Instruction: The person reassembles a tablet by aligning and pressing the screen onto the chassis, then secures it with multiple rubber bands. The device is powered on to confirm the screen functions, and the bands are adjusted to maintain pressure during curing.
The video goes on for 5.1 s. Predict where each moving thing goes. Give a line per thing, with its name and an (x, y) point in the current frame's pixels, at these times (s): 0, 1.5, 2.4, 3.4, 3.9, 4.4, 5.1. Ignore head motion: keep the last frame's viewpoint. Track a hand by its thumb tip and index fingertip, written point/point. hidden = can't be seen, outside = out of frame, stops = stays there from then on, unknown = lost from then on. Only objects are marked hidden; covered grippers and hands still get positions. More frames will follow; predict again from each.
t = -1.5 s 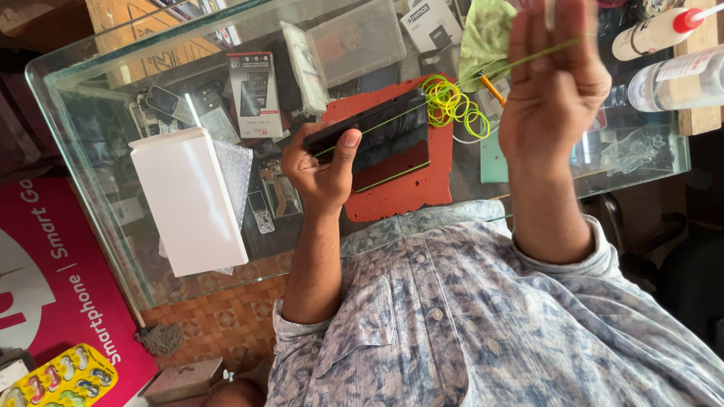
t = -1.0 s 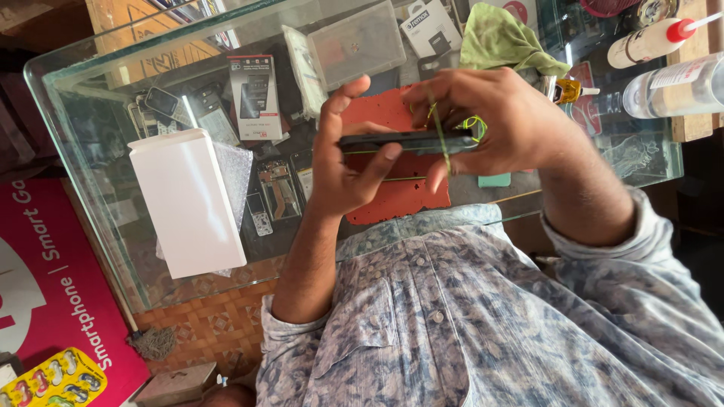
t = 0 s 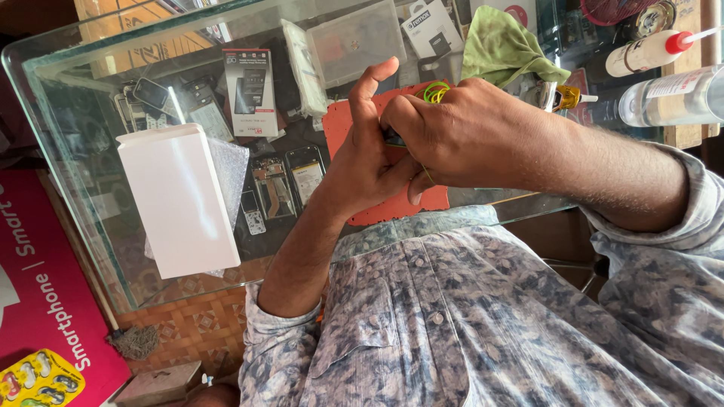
black tablet: (394, 138) (403, 136) (402, 138) (407, 134) (407, 133) (374, 113) (380, 107)
green rubber band: (425, 172) (392, 136) (405, 121) (410, 118) (411, 117) (364, 74) (361, 86)
left hand: (421, 152)/(380, 64) (406, 118)/(387, 113) (332, 122)/(360, 100) (346, 112)/(367, 111) (364, 118)/(374, 102) (362, 130)/(360, 118) (332, 136)/(375, 108)
right hand: (420, 207)/(419, 127) (449, 128)/(440, 128) (467, 120)/(480, 112) (472, 118)/(482, 115) (472, 122)/(493, 100) (463, 125)/(469, 87) (388, 180)/(439, 81)

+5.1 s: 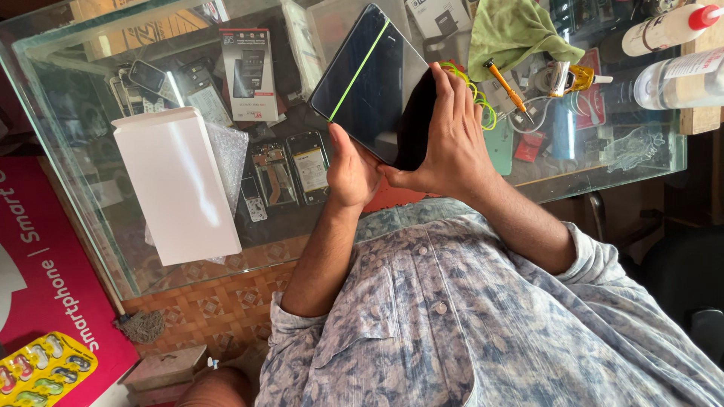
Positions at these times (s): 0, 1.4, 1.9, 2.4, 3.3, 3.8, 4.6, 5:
black tablet: (379, 93) (379, 95) (380, 95) (381, 97) (383, 102) (385, 105) (397, 125) (396, 125)
green rubber band: (359, 70) (348, 70) (351, 72) (352, 75) (338, 86) (336, 155) (425, 179) (427, 179)
left hand: (329, 124)/(374, 94) (303, 135)/(358, 97) (309, 138)/(353, 97) (311, 141)/(355, 96) (271, 139)/(334, 88) (335, 140)/(316, 99) (332, 91)/(336, 78) (338, 92)/(338, 87)
right hand: (387, 169)/(442, 65) (394, 167)/(457, 64) (394, 167)/(453, 62) (397, 169)/(446, 66) (405, 174)/(451, 69) (445, 130)/(506, 13) (435, 146)/(440, 115) (441, 144)/(438, 105)

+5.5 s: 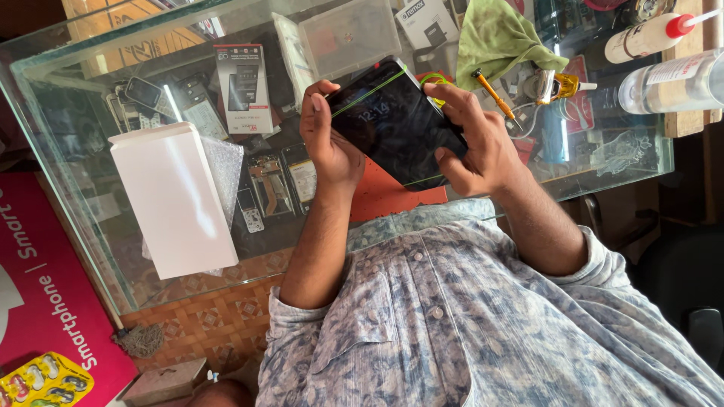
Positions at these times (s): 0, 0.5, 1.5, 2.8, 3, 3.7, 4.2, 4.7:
black tablet: (394, 127) (388, 122) (414, 132) (434, 105) (430, 102) (417, 104) (428, 108) (418, 110)
yellow rubber band: hidden hidden (471, 105) (438, 121) (431, 129) (441, 130) (428, 140) (471, 159)
yellow rubber band: hidden hidden hidden hidden hidden (424, 144) (427, 166) (427, 166)
left hand: (317, 98)/(334, 90) (315, 96)/(321, 92) (358, 172)/(369, 136) (445, 152)/(430, 111) (429, 136)/(418, 123) (422, 141)/(405, 140) (425, 136)/(416, 124) (416, 117)/(403, 111)
right hand: (451, 154)/(440, 88) (446, 149)/(444, 73) (447, 121)/(439, 108) (454, 129)/(460, 127) (444, 131)/(450, 130) (470, 127)/(475, 123) (451, 145)/(449, 147) (571, 203)/(535, 217)

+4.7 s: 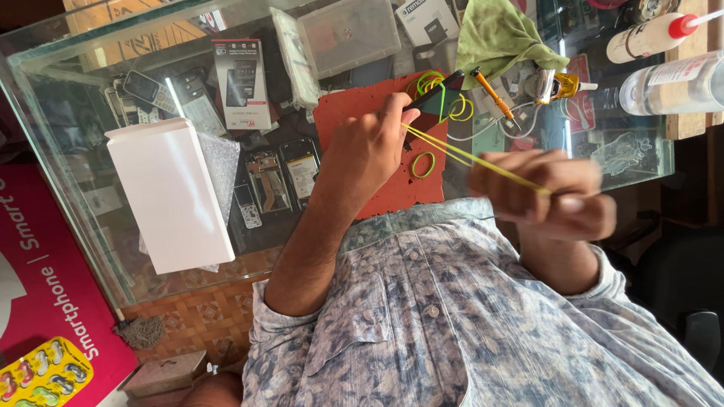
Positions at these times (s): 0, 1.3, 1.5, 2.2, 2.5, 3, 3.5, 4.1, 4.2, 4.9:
black tablet: (416, 107) (435, 134) (433, 131) (414, 125) (422, 131) (363, 131) (355, 134) (380, 129) (388, 125) (411, 130)
green rubber band: hidden hidden hidden (398, 197) (429, 213) (379, 209) (370, 212) (402, 206) (419, 198) (403, 163)
yellow rubber band: (469, 158) (446, 138) (446, 148) (417, 115) (425, 119) (451, 113) (457, 119) (509, 104) (509, 97) (469, 110)
left hand: (414, 115)/(401, 108) (433, 156)/(452, 109) (431, 155)/(438, 109) (377, 118)/(376, 107) (381, 122)/(390, 110) (335, 110)/(340, 100) (325, 111)/(331, 104) (349, 112)/(354, 104) (357, 122)/(357, 107) (393, 142)/(385, 111)
right hand: (570, 204)/(533, 218) (432, 168)/(438, 109) (432, 174)/(430, 105) (474, 116)/(495, 126) (471, 111)/(486, 122) (576, 92)/(597, 99) (625, 106)/(595, 94) outside (688, 93)/(716, 23) (451, 121)/(461, 82)

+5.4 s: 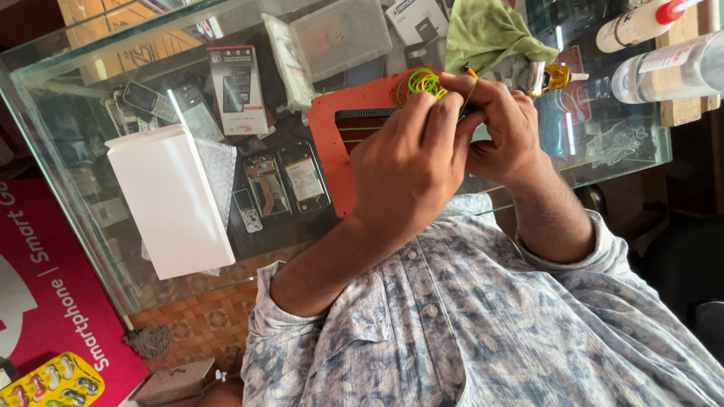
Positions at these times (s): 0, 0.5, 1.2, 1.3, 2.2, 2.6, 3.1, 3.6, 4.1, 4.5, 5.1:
black tablet: (379, 129) (412, 122) (400, 145) (400, 146) (397, 125) (404, 114) (393, 103) (387, 103) (381, 104) (335, 107) (388, 130)
green rubber band: hidden hidden hidden hidden (383, 158) (386, 157) (387, 157) (392, 160) (393, 164) (368, 179) (390, 211)
yellow rubber band: (468, 96) (401, 110) (383, 130) (383, 131) (385, 131) (402, 120) (400, 97) (393, 98) (382, 97) (324, 91) (386, 107)
left hand: (477, 115)/(454, 96) (396, 118)/(383, 123) (339, 142)/(337, 159) (337, 143)/(335, 157) (338, 127)/(338, 138) (365, 127)/(373, 117) (347, 104)/(360, 84) (340, 101)/(350, 93) (370, 127)/(342, 82) (324, 127)/(315, 106) (370, 132)/(378, 105)
right hand: (444, 111)/(452, 80) (427, 133)/(442, 103) (423, 150)/(442, 129) (424, 151)/(442, 132) (433, 122)/(451, 96) (455, 94)/(458, 78) (485, 79)/(459, 53) (446, 88)/(446, 86) (464, 85)/(439, 76) (454, 115)/(451, 104) (441, 109)/(444, 108)

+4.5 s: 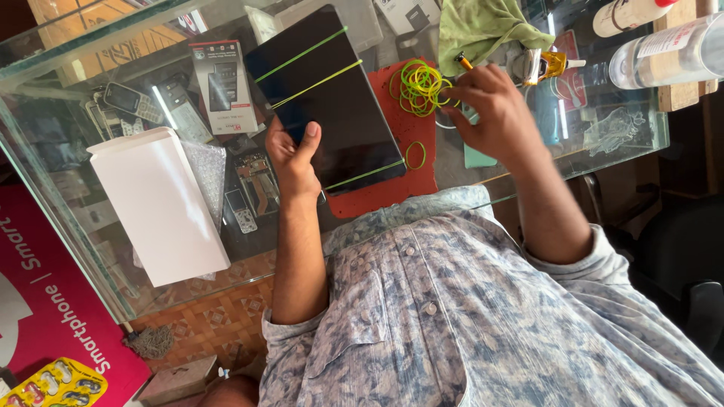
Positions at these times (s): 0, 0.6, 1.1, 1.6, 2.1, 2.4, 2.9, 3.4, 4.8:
black tablet: (328, 102) (384, 125) (372, 136) (393, 126) (368, 123) (403, 135) (409, 127) (390, 145) (373, 161)
green rubber band: (364, 175) (388, 208) (369, 218) (402, 211) hidden hidden hidden hidden (358, 101)
yellow rubber band: (316, 85) (381, 100) (370, 114) (388, 105) (336, 125) (363, 141) hidden hidden (389, 210)
yellow rubber band: hidden (433, 96) (444, 121) (527, 89) (457, 121) (491, 106) (445, 107) (434, 137) (438, 114)
left hand: (317, 123)/(307, 101) (365, 127)/(372, 99) (350, 140)/(363, 114) (371, 136)/(374, 103) (354, 142)/(346, 125) (310, 182)/(300, 110) (412, 146)/(396, 100) (423, 141)/(425, 117) (322, 130)/(340, 115)
right hand: (451, 107)/(448, 96) (437, 101)/(440, 100) (520, 122)/(494, 134) (499, 119)/(515, 66) (429, 136)/(443, 119) (457, 129)/(468, 112) (426, 135)/(428, 115) (427, 172)/(423, 110) (569, 81)/(554, 106)

